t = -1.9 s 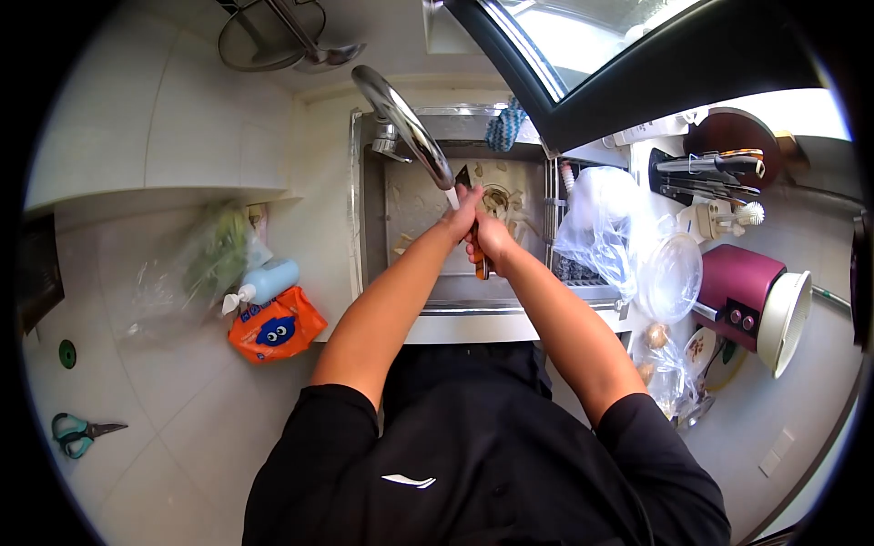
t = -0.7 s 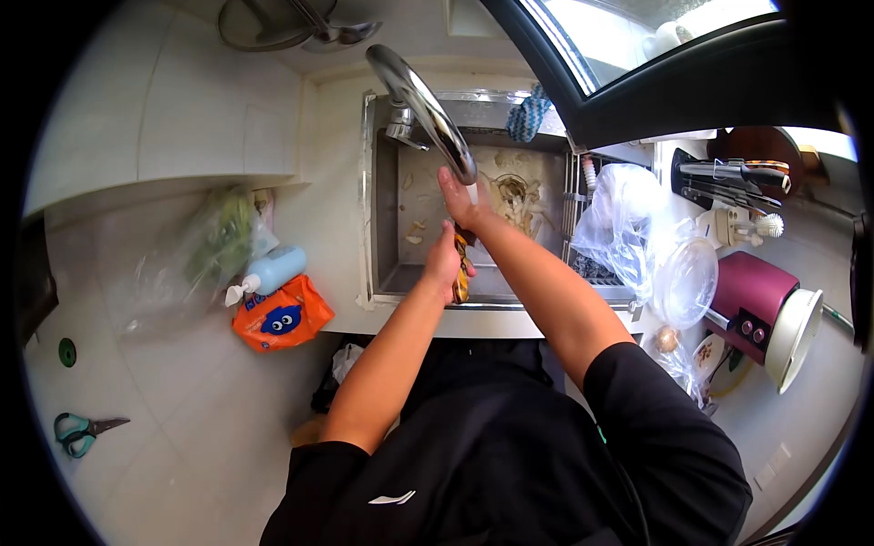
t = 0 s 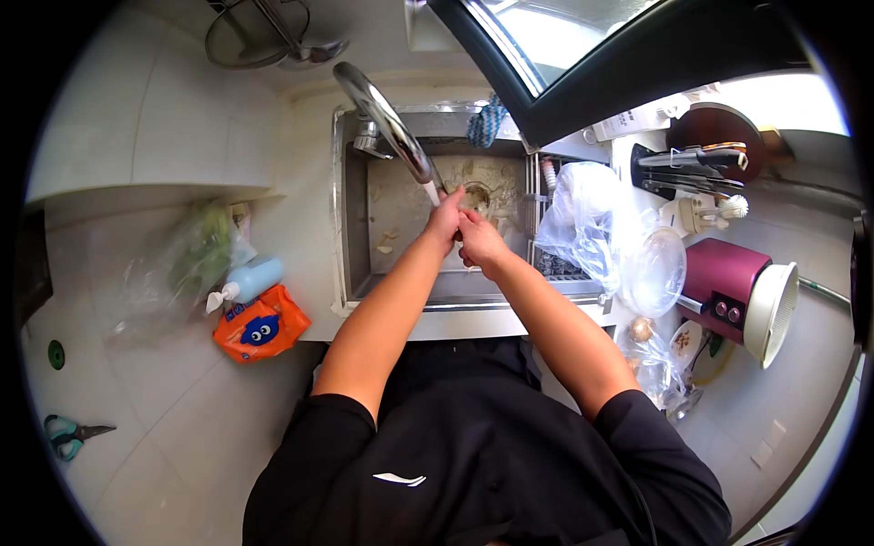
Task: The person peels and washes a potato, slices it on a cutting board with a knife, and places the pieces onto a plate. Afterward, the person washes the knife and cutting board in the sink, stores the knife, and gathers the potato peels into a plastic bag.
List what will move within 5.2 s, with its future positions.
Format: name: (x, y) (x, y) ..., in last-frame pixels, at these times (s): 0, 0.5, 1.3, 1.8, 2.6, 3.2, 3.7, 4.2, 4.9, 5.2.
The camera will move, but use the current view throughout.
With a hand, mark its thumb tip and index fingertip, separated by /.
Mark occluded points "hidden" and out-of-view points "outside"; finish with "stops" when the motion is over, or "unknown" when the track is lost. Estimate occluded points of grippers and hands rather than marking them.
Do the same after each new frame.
kitchen knife with orange-brown handle: (455, 222) (455, 231) (518, 237) (535, 256) (767, 193) (766, 176) (720, 163) (713, 168) stops
left hand: (452, 182)/(459, 187) (390, 150)/(397, 151) (488, 258)/(487, 250) (512, 274)/(512, 264) (464, 261)/(459, 252) (464, 263)/(460, 256) (496, 257)/(492, 249) (559, 232)/(551, 225) (626, 419)/(625, 406) (626, 413)/(625, 405)
right hand: (458, 214)/(454, 213) (468, 240)/(466, 239) (526, 284)/(532, 245) (554, 292)/(563, 272) (797, 199)/(785, 200) (792, 181)/(781, 182) (731, 168)/(731, 167) (597, 270)/(599, 260) (616, 446)/(615, 442) (610, 453)/(608, 449)

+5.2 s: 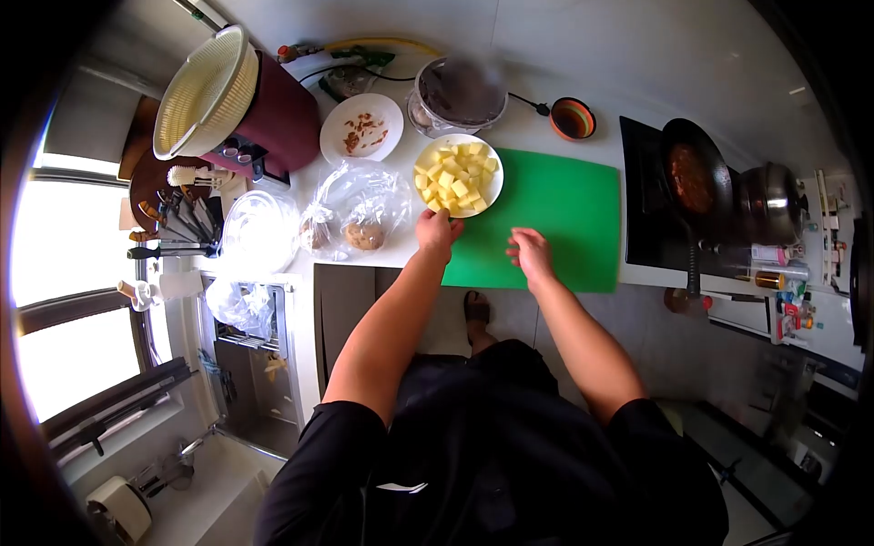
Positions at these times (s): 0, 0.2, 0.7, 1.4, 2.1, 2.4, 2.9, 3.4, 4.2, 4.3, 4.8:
green cutting board: (537, 221) (535, 221) (549, 272) (561, 309) (285, 335) (256, 443) (252, 470) (242, 447) (230, 445) stops
left hand: (445, 211)/(442, 208) (442, 213)/(441, 210) (437, 221)/(439, 218) (440, 229)/(436, 226) (228, 432)/(228, 409) (259, 518)/(245, 508) (252, 502)/(248, 498) (235, 470)/(231, 467) (225, 472)/(220, 465) stops
right hand: (514, 233)/(511, 231) (573, 268)/(584, 283) (592, 321)/(582, 314) (600, 380)/(598, 361) (353, 336)/(328, 315) (257, 403)/(255, 406) (249, 405)/(251, 402) (227, 428)/(230, 423) (251, 391)/(257, 377) (240, 408)/(246, 394) (252, 392)/(263, 380)

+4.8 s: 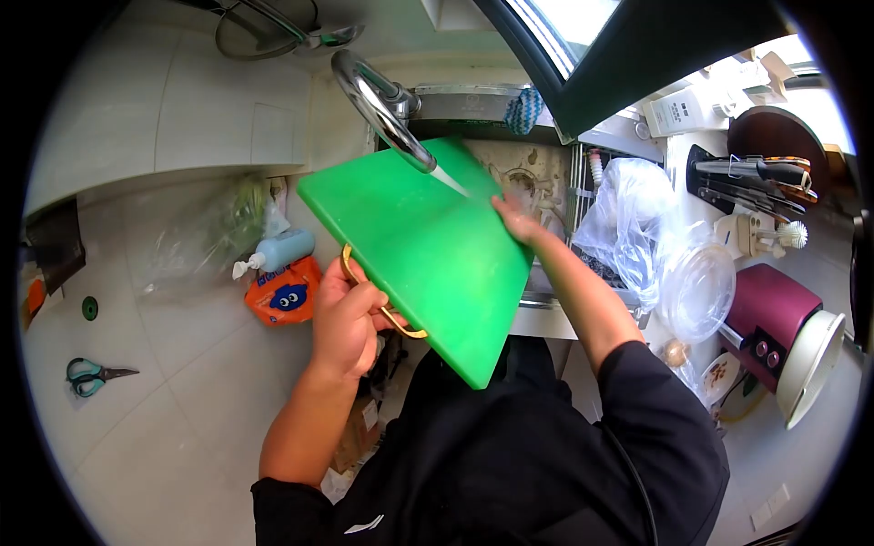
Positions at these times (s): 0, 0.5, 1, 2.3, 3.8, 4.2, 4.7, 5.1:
green cutting board: (427, 248) (434, 239) (421, 250) (401, 255) (417, 269) (392, 297) (376, 308) (378, 289)
left hand: (383, 290)/(383, 264) (389, 282)/(387, 260) (375, 293)/(370, 271) (352, 310)/(344, 290) (364, 329)/(363, 297) (325, 362)/(324, 323) (307, 392)/(301, 337) (310, 364)/(309, 321)
right hand: (490, 197)/(496, 194) (375, 240)/(381, 198) (440, 195)/(447, 172) (483, 223)/(490, 208) (387, 384)/(340, 303) (480, 207)/(490, 190) (450, 192)/(457, 174) (404, 392)/(380, 316)

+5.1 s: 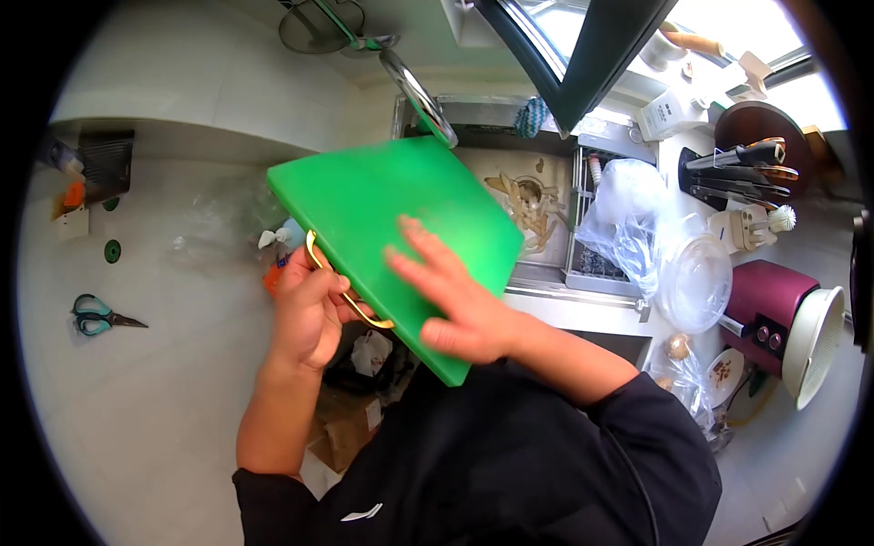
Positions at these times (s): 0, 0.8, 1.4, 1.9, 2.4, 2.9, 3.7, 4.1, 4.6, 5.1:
green cutting board: (403, 239) (277, 156) (272, 134) (264, 131) (286, 133) stops
translucent plastic bag with scraps: (625, 218) (625, 218) (625, 218) (625, 218) (631, 221) (628, 204) (530, 204) (459, 233) (448, 238) (440, 234)
left hand: (339, 278)/(344, 243) (195, 113)/(200, 114) (224, 191)/(197, 150) (189, 185)/(174, 162) (187, 197)/(167, 187) (588, 251)/(589, 260) (472, 201)/(484, 189) (432, 215)/(438, 204) (413, 229)/(416, 225) (401, 231)/(405, 225)
right hand: (423, 311)/(408, 242) (520, 256)/(525, 236) (527, 247)/(531, 232) (500, 245)/(504, 235) (590, 246)/(596, 236) (596, 233)/(592, 225) (622, 203)/(619, 199) (495, 240)/(499, 232) (525, 214)/(531, 236) (510, 194)/(532, 184)

